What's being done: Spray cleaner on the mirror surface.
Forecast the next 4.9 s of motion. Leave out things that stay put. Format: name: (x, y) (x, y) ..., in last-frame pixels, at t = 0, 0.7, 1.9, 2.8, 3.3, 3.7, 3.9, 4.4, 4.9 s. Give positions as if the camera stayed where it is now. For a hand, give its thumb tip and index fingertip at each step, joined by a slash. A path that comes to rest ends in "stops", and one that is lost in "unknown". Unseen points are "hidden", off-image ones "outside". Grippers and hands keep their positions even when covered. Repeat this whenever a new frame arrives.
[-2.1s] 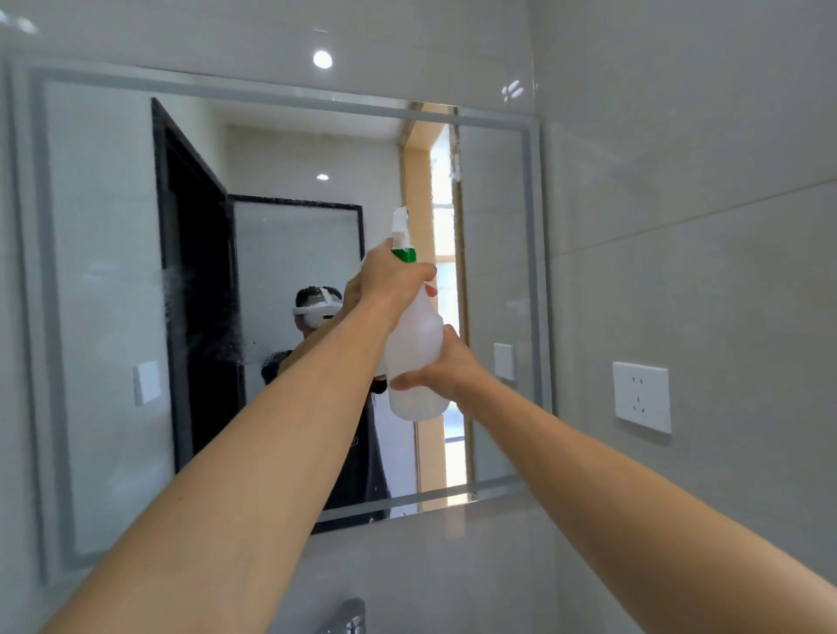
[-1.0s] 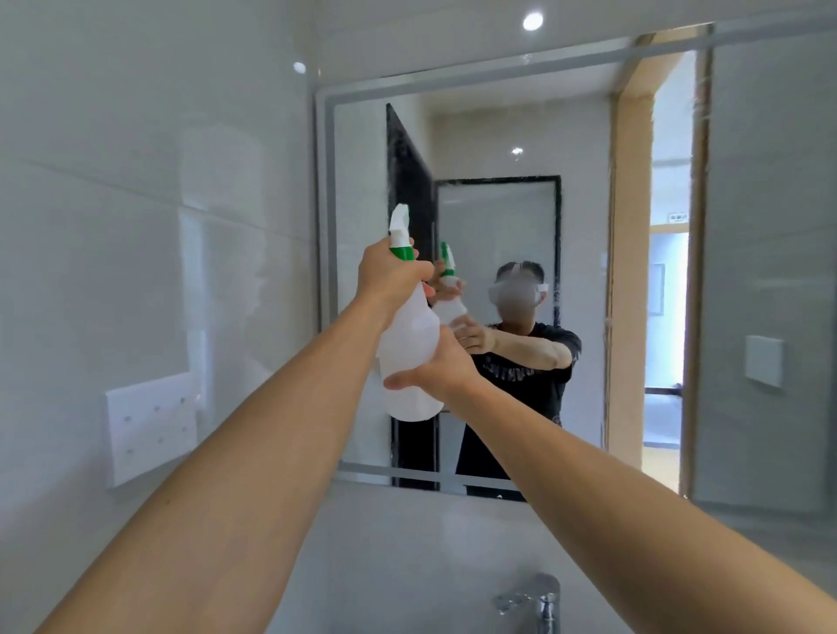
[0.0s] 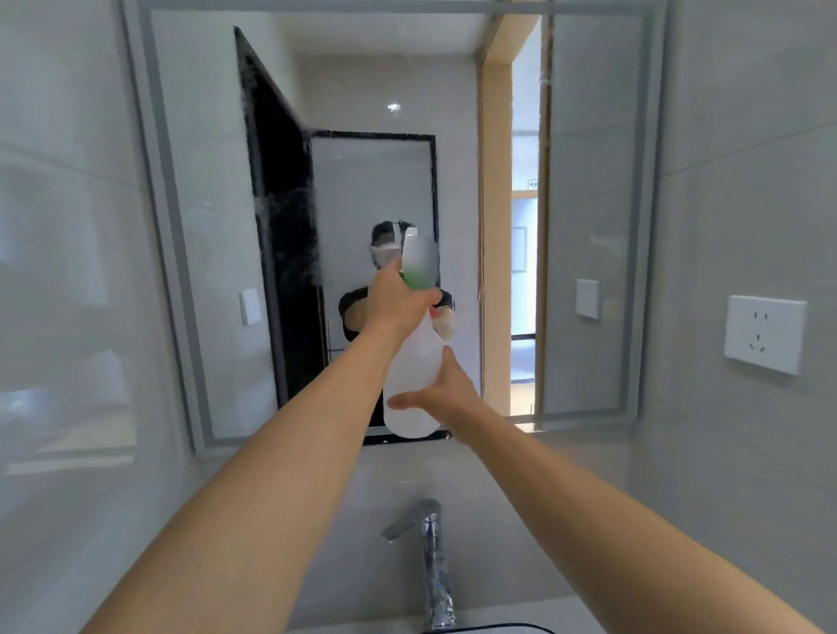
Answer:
white spray bottle with green trim: (417, 350) (577, 441) (461, 466) (295, 472) (465, 437) (631, 498) (698, 570) outside outside
left hand: (435, 298)/(424, 283) (593, 393)/(583, 376) (468, 418)/(451, 391) (303, 420)/(287, 397) (477, 393)/(467, 362) (593, 465)/(612, 470) (649, 547)/(676, 566) outside outside
right hand: (387, 401)/(422, 347) (538, 493)/(572, 436) (445, 525)/(469, 462) (273, 540)/(307, 467) (444, 497)/(473, 438) (609, 561)/(633, 497) outside/(706, 574) outside outside

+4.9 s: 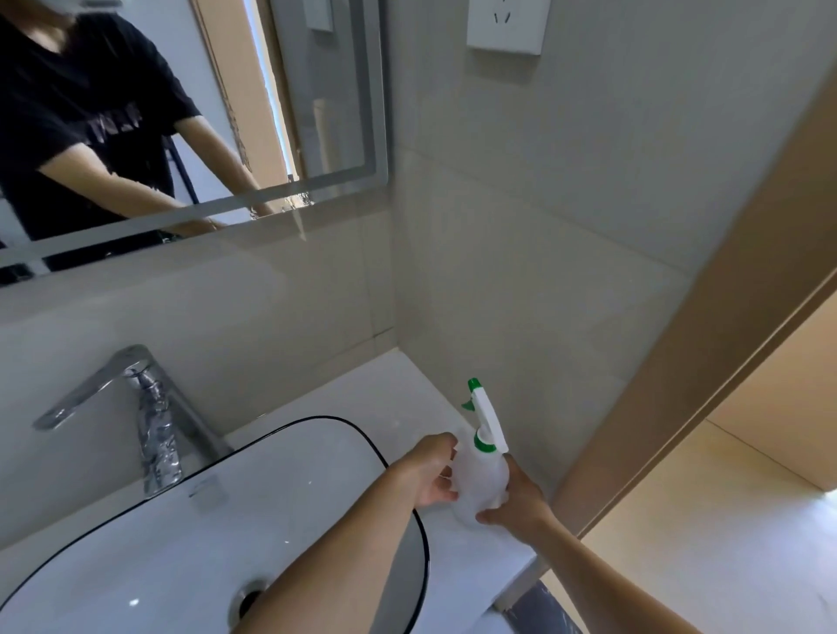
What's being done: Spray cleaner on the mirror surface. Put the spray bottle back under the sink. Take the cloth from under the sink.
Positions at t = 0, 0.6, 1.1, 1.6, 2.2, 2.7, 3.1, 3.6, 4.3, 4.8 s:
left hand: (455, 445)/(467, 459) (459, 454)/(463, 463) (440, 426)/(444, 442) (344, 284)/(346, 263) outside unknown
right hand: (473, 524)/(489, 463) (493, 509)/(493, 466) (522, 460)/(512, 446) (476, 304)/(471, 290) outside outside outside outside outside outside

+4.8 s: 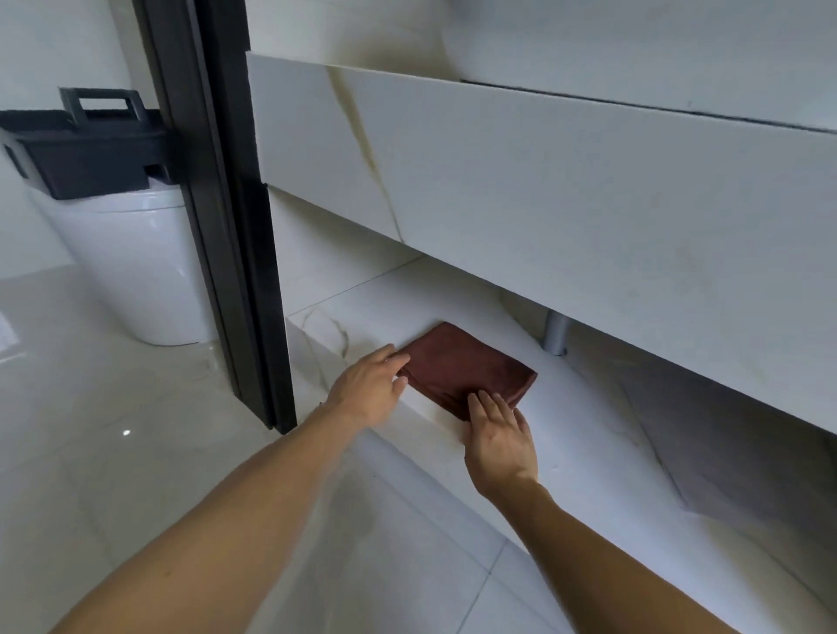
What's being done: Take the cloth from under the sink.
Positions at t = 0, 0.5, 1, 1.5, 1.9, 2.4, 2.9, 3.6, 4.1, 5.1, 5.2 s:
folded brown cloth: (463, 370) (463, 370) (459, 377) (452, 386) (436, 391) (431, 406) (437, 405) (436, 403) (443, 380) outside outside
left hand: (403, 371)/(406, 346) (430, 377)/(433, 359) (406, 387)/(430, 369) (413, 424)/(420, 392) (384, 377)/(399, 369) (388, 373)/(402, 369) (405, 421)/(414, 399) (394, 395)/(401, 384) (387, 370)/(419, 345) outside outside
right hand: (474, 420)/(474, 386) (464, 410)/(466, 383) (474, 417)/(470, 408) (482, 418)/(465, 414) (473, 397)/(466, 378) (470, 406)/(462, 383) (464, 442)/(461, 400) (497, 417)/(465, 389) (499, 409)/(485, 391) outside outside

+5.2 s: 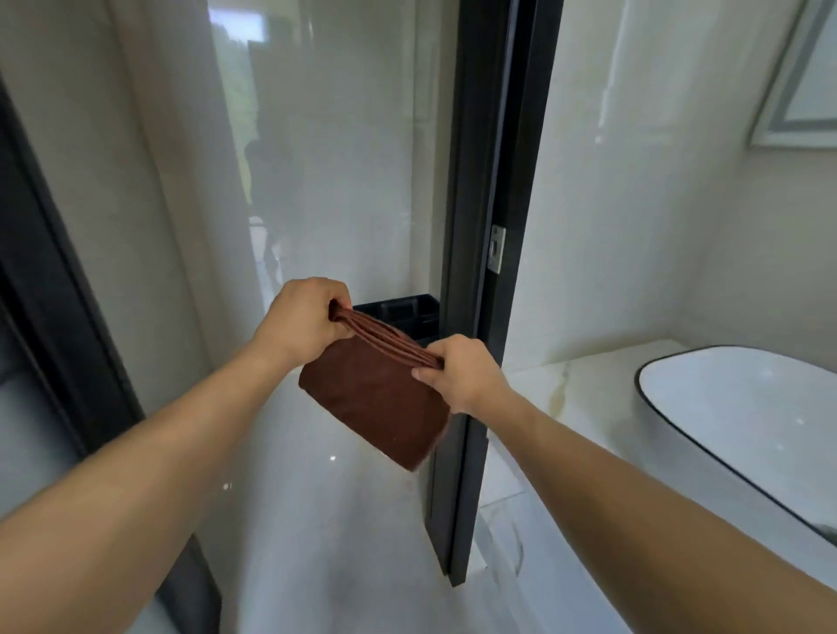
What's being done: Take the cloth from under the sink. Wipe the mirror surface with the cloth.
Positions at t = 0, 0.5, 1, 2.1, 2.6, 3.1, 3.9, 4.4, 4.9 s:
folded brown cloth: (378, 384) outside outside outside hidden outside hidden outside outside
left hand: (346, 331)/(345, 317) outside outside outside outside outside outside outside outside
right hand: (413, 367)/(418, 376) outside outside unknown

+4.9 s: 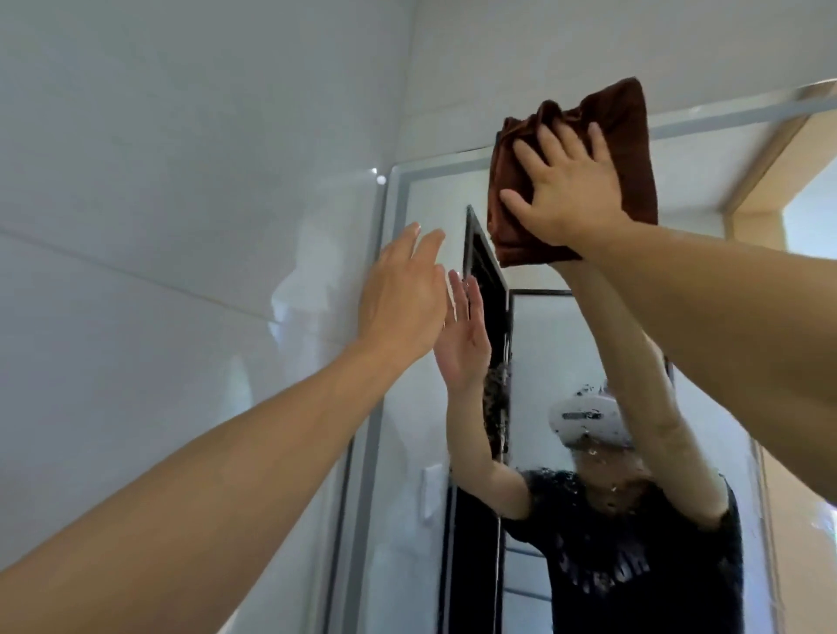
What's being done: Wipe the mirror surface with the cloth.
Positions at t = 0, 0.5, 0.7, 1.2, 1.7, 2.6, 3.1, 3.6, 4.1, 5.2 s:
folded brown cloth: (572, 180) (457, 235) (448, 200) (425, 288) (463, 406) (571, 467) (600, 516) (584, 487) (423, 547) outside
left hand: (432, 264)/(434, 230) (386, 292)/(390, 280) (378, 280)/(387, 268) (354, 375)/(360, 364) (352, 466)/(355, 430) (405, 459)/(403, 421) (442, 452)/(442, 416) (352, 509)/(356, 482) (306, 531)/(321, 489) (313, 606)/(323, 553)
right hand: (507, 192)/(521, 145) (409, 260)/(404, 213) (397, 214)/(401, 166) (366, 309)/(381, 250) (408, 439)/(412, 365) (504, 496)/(500, 414) (521, 543)/(527, 451) (510, 509)/(516, 426) (360, 580)/(364, 501) outside

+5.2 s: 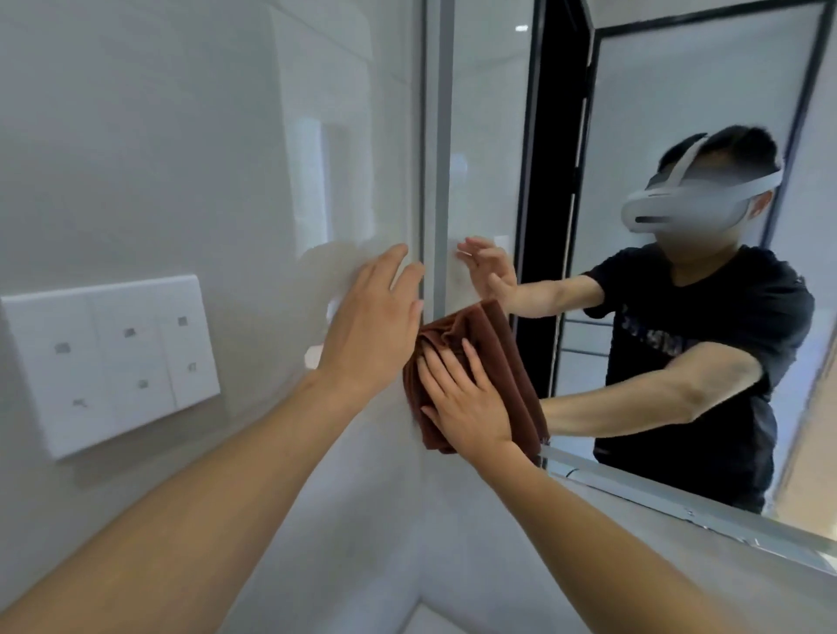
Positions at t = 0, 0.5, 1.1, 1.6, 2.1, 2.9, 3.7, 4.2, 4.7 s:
folded brown cloth: (473, 382) (709, 455) outside outside outside outside outside outside outside
left hand: (411, 302)/(412, 270) (559, 303)/(559, 265) outside (688, 122)/(693, 78) (805, 14)/outside outside outside outside outside
right hand: (432, 403)/(429, 353) (640, 482)/(632, 416) outside outside outside unknown

